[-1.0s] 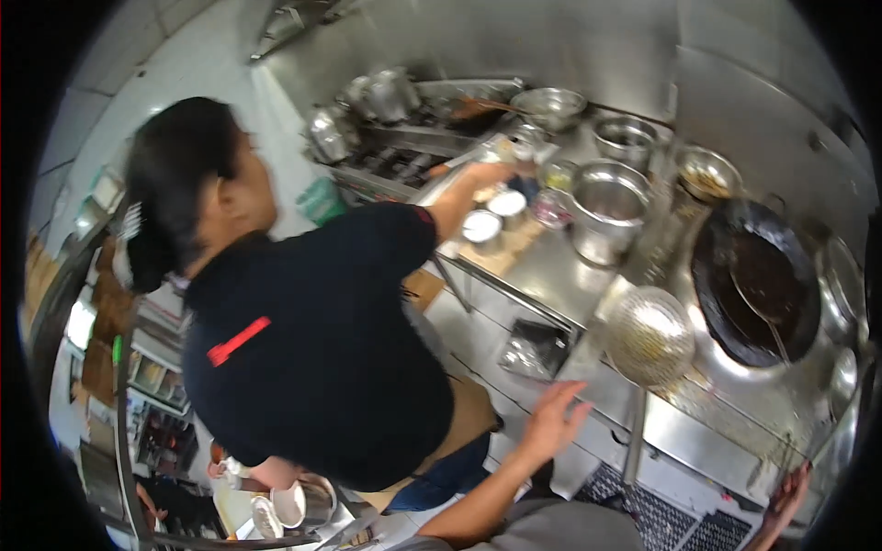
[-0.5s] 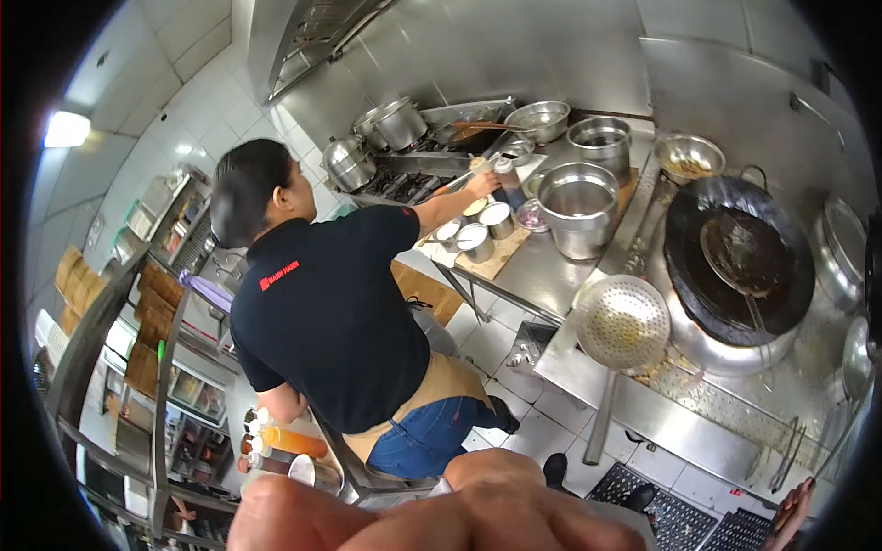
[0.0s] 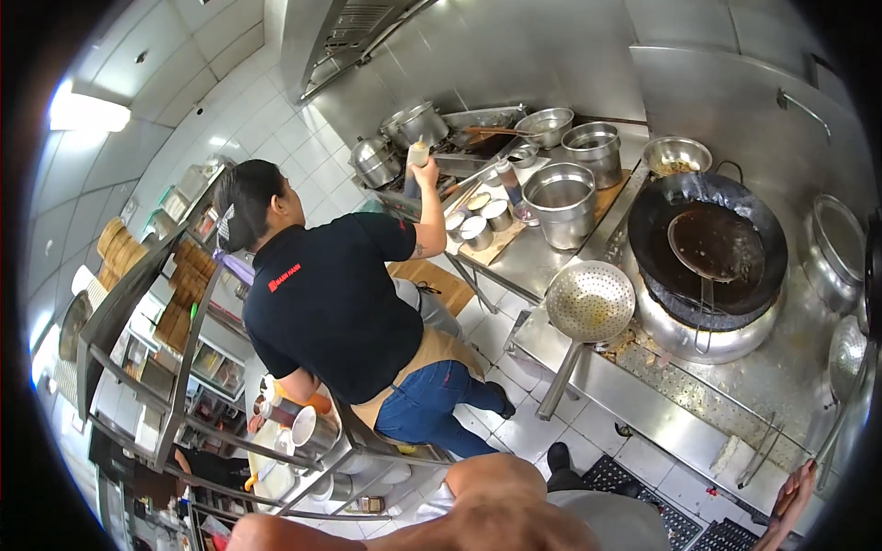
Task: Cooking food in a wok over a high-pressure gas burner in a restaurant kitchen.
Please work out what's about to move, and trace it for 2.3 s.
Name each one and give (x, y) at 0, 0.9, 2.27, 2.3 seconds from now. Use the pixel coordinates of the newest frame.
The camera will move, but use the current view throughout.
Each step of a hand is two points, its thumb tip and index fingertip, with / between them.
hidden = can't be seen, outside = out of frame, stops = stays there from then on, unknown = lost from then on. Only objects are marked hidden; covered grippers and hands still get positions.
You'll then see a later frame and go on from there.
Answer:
long-handled steel ladle: (852, 397) (825, 402) (790, 415) (788, 414)
left hand: outside/(246, 533) (678, 393)/(680, 363) (684, 478)/(703, 452) (690, 485)/(710, 457)
right hand: (812, 466)/(809, 461) (775, 497)/(781, 498) (738, 511)/(756, 500) (739, 510)/(758, 498)

